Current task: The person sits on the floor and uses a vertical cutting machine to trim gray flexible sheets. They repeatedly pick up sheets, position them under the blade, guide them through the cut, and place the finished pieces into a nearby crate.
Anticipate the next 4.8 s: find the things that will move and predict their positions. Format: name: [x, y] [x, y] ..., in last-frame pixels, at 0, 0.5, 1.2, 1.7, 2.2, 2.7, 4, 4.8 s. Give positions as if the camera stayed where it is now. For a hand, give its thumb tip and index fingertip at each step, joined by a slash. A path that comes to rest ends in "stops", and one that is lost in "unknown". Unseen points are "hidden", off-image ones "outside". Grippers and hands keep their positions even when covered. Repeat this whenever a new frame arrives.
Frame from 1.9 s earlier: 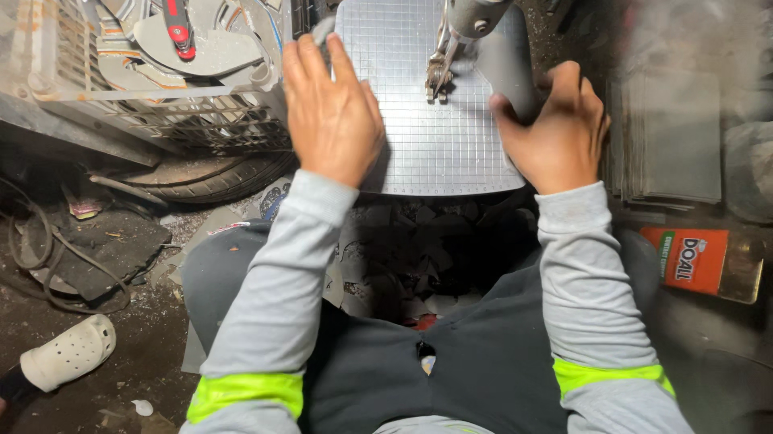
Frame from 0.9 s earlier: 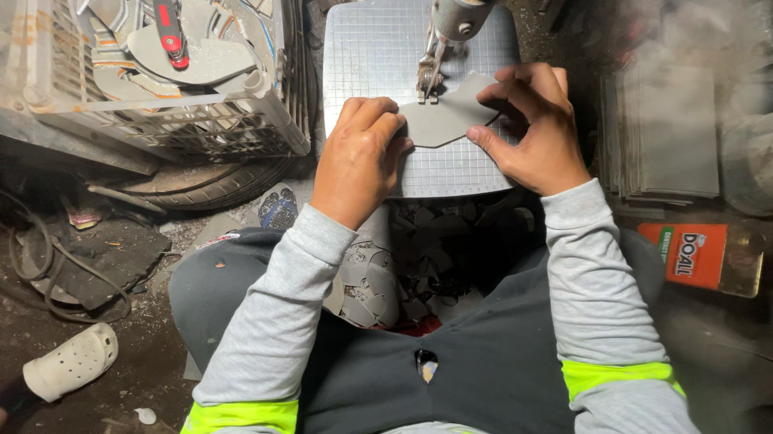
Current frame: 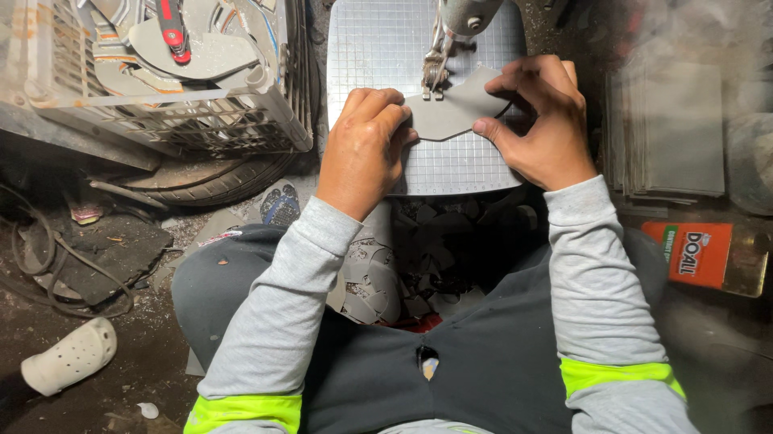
gray angular sheet piece: [451, 113] [448, 109] [435, 107] [434, 105] [430, 103] [427, 104] [420, 101] [418, 90]
left hand: [413, 131]/[406, 116] [409, 123]/[401, 104] [471, 192]/[444, 134] [479, 189]/[431, 128] [469, 178]/[420, 123] [456, 159]/[410, 112] [446, 164]/[413, 123] [438, 151]/[414, 119]
right hand: [472, 127]/[496, 93] [469, 126]/[497, 94] [459, 127]/[489, 109] [477, 134]/[483, 112] [459, 143]/[471, 133] [472, 182]/[464, 147] [451, 205]/[454, 158] [470, 95]/[447, 63]

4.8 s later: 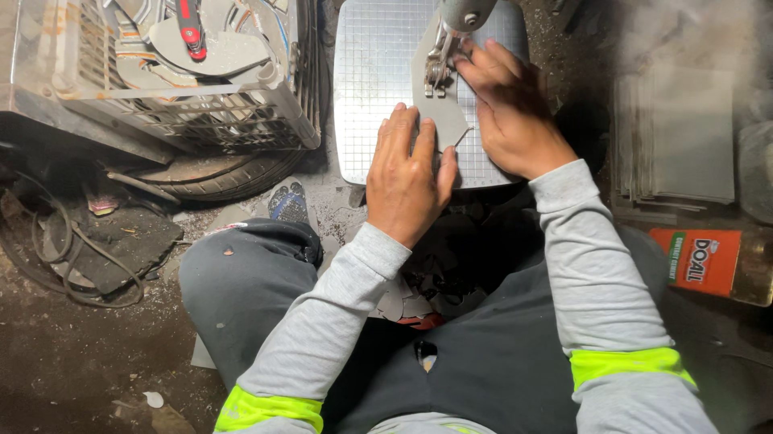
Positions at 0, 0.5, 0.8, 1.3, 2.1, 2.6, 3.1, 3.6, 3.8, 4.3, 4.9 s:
gray angular sheet piece: [430, 92] [435, 83] [437, 80] [439, 75] [450, 66] [453, 60] [455, 58] [457, 55] [458, 54] [459, 53] [463, 50]
left hand: [448, 151]/[426, 120] [440, 147]/[429, 123] [434, 146]/[428, 124] [449, 145]/[428, 126] [428, 126]/[417, 114] [423, 117]/[410, 110] [419, 109]/[407, 100] [417, 100]/[408, 91] [417, 99]/[408, 89] [416, 92]/[409, 80] [413, 82]/[411, 72]
right hand: [481, 98]/[460, 66] [475, 103]/[463, 64] [472, 105]/[465, 66] [476, 106]/[463, 63] [475, 106]/[466, 64] [473, 106]/[468, 60] [472, 106]/[471, 60] [472, 103]/[474, 58] [471, 103]/[476, 56] stops

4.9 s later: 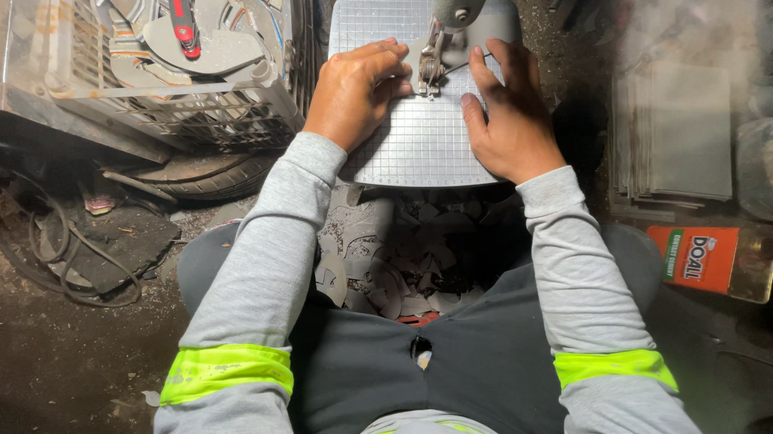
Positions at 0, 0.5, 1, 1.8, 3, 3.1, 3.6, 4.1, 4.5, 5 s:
gray angular sheet piece: [457, 48] [458, 45] [466, 34] [546, 185] hidden hidden hidden hidden hidden hidden
gray curved sheet piece: hidden hidden hidden hidden hidden hidden hidden [437, 244] [476, 171] [480, 145]
left hand: [407, 82]/[405, 72] [406, 76]/[406, 63] [411, 55]/[416, 41] [303, 130]/[311, 118] [365, 210]/[341, 217] [373, 219]/[347, 228] [401, 250]/[379, 251] [365, 159]/[370, 153] [406, 170]/[420, 135] [408, 150]/[411, 134]
right hand: [465, 100]/[475, 52] [466, 96]/[477, 49] [479, 89]/[483, 45] [580, 182]/[573, 168] [412, 264]/[414, 251] [422, 251]/[427, 240] [432, 266]/[435, 254] [474, 279]/[467, 236] [501, 197]/[503, 169] [486, 178]/[511, 123]

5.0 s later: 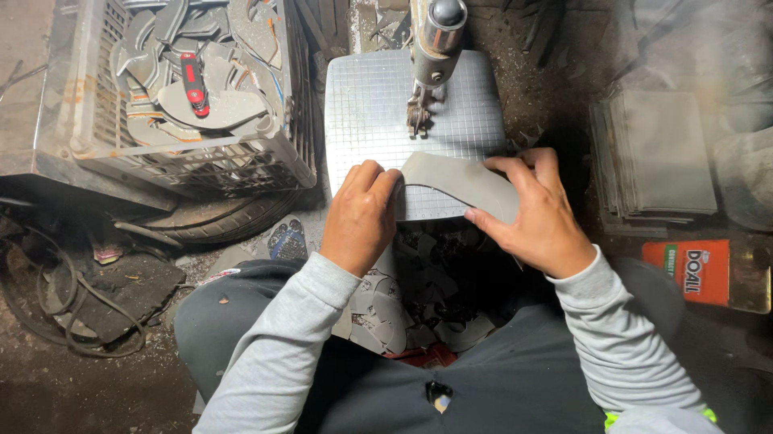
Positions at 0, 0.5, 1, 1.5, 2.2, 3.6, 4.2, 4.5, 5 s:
gray curved sheet piece: [463, 182] [456, 157] [455, 155] [455, 150] [456, 148] [457, 142] [456, 146] [454, 150] [457, 162]
left hand: [394, 190]/[396, 176] [394, 170]/[390, 160] [393, 169]/[389, 159] [395, 166]/[391, 157] [398, 163]/[393, 156] [391, 149]/[389, 149] [405, 179]/[398, 158] [470, 250]/[452, 206] [454, 251]/[472, 218]
right hand: [472, 212]/[491, 160] [467, 183]/[480, 143] [466, 181]/[479, 139] [468, 176]/[482, 132] [466, 173]/[483, 132] [466, 164]/[485, 128] [457, 168]/[479, 136] [451, 175]/[474, 140] [498, 168]/[513, 146]

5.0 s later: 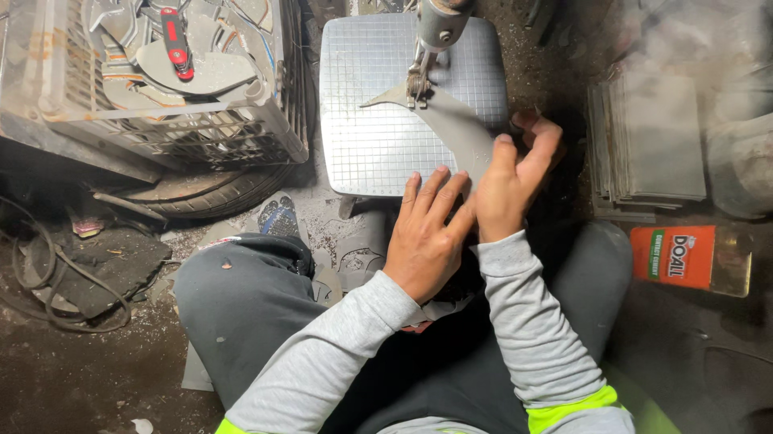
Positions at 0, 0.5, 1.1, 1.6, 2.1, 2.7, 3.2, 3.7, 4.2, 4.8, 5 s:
gray curved sheet piece: [461, 133] [456, 136] [446, 134] [445, 132] [445, 130] [446, 128] [447, 127] stops
left hand: [455, 224]/[475, 190] [429, 240]/[463, 198] [403, 239]/[433, 200] [402, 230]/[432, 195] [403, 230]/[431, 193] [408, 224]/[433, 187] [403, 213]/[433, 183] [403, 213]/[433, 178] stops
right hand: [503, 140]/[519, 118] [458, 201]/[466, 151] [443, 213]/[456, 155] [441, 209]/[456, 151] [440, 207]/[456, 148] [442, 200]/[457, 142] [445, 197]/[457, 138] [445, 193]/[455, 133] stops

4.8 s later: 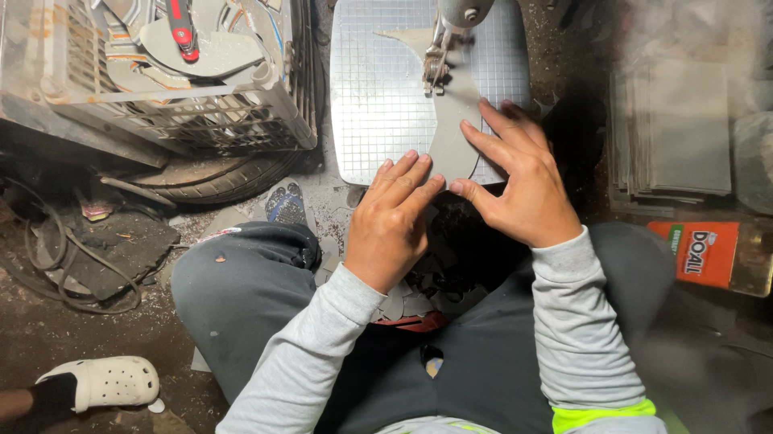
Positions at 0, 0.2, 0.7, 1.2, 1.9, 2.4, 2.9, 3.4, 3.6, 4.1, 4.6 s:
gray curved sheet piece: [454, 115] [454, 113] [453, 110] [453, 111] [472, 114] [474, 93] [472, 91] [471, 89] [470, 89] [471, 84] [470, 83]
left hand: [412, 207]/[438, 173] [407, 209]/[435, 174] [406, 203]/[434, 169] [406, 203]/[433, 168] [411, 145]/[410, 141] [422, 123]/[417, 120] [424, 120]/[417, 118] [422, 118]/[415, 115] [423, 119]/[416, 115] [422, 111]/[416, 108] [413, 146]/[416, 109]
right hand: [452, 185]/[463, 125] [449, 185]/[460, 125] [449, 181]/[462, 122] [447, 180]/[460, 123] [458, 160]/[487, 101] [460, 138]/[469, 72] [459, 137]/[468, 72] [458, 134]/[470, 65] [457, 133]/[471, 65] [457, 129]/[471, 58] [458, 125]/[471, 55]

